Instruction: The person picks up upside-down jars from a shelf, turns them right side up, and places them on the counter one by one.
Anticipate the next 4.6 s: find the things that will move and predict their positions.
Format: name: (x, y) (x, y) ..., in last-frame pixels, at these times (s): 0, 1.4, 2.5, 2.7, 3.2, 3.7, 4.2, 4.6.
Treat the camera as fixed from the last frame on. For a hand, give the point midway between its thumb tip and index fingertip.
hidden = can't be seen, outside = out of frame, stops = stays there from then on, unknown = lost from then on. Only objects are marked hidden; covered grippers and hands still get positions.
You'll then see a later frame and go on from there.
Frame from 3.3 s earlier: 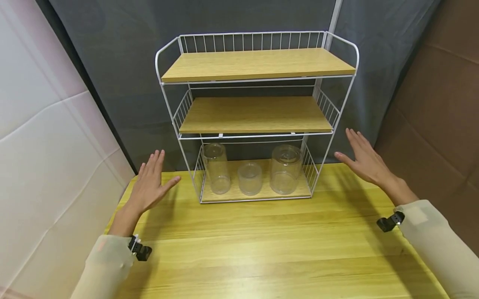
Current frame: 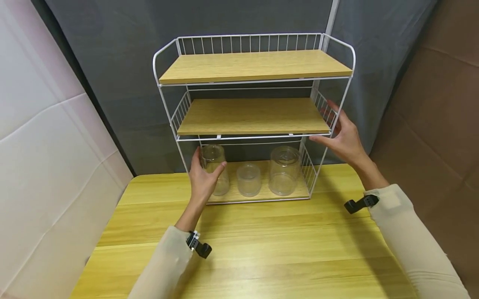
tall narrow clear jar: (216, 170) (215, 174) (231, 178) (236, 176) (252, 170) (261, 168) (267, 171) (276, 170)
left hand: (202, 155) (204, 157) (210, 163) (211, 161) (212, 155) (217, 155) (219, 161) (206, 162)
right hand: (308, 120) (308, 121) (317, 143) (310, 158) (278, 181) (277, 177) (285, 175) (295, 171)

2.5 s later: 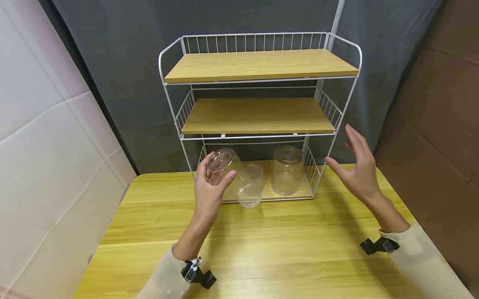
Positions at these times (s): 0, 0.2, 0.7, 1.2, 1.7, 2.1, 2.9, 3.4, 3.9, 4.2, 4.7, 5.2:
tall narrow clear jar: (235, 177) (240, 176) (257, 169) (265, 168) (272, 171) (281, 169) (305, 175) (319, 183) (338, 191) (343, 192) stops
left hand: (214, 162) (215, 160) (217, 154) (222, 154) (224, 160) (211, 161) (169, 133) (177, 126) (181, 121) (186, 120) stops
right hand: (322, 142) (315, 158) (283, 181) (281, 176) (289, 175) (299, 170) (313, 168) (319, 173) (333, 177) (336, 179) (334, 179) (326, 179)

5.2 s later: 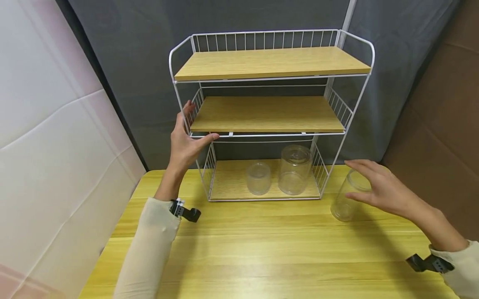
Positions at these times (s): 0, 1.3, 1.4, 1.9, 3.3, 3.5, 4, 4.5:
large wide clear jar: (295, 169) (295, 169) (295, 169) (294, 169) (294, 173) (293, 175) (291, 184) (285, 184)
left hand: (195, 119) (195, 120) (194, 120) (194, 120) (194, 120) (190, 121) (175, 131) (220, 168)
right hand: (334, 179) (291, 161) (289, 159) (285, 156) (282, 162) (282, 164) (282, 172) (285, 171)

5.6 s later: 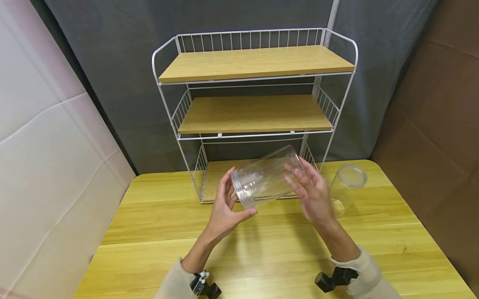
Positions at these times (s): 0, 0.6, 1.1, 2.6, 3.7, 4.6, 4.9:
large wide clear jar: (269, 176) (260, 180) (239, 181) (198, 210) (194, 209) stops
left hand: (235, 187) (224, 184) (207, 180) (188, 197) (210, 184) (240, 171) (239, 169)
right hand: (284, 163) (278, 174) (307, 153) (310, 116) stops

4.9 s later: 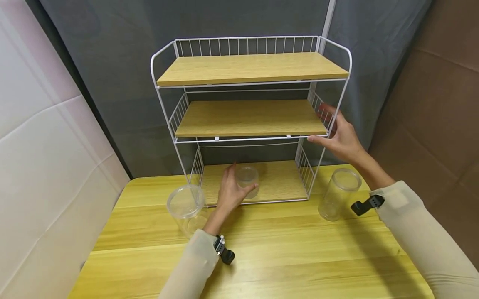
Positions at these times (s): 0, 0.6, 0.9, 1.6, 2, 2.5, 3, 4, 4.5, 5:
small frosted jar: (247, 182) (248, 182) (248, 182) (250, 183) (255, 178) (265, 175) (272, 183) (277, 204) (272, 214) (270, 216)
left hand: (236, 173) (239, 174) (239, 174) (238, 173) (240, 170) (242, 169) (250, 176) (256, 206) (254, 213) (252, 216)
right hand: (304, 122) (304, 122) (304, 122) (306, 121) (314, 130) (285, 172) (274, 183) (265, 201) (260, 210) (257, 212)

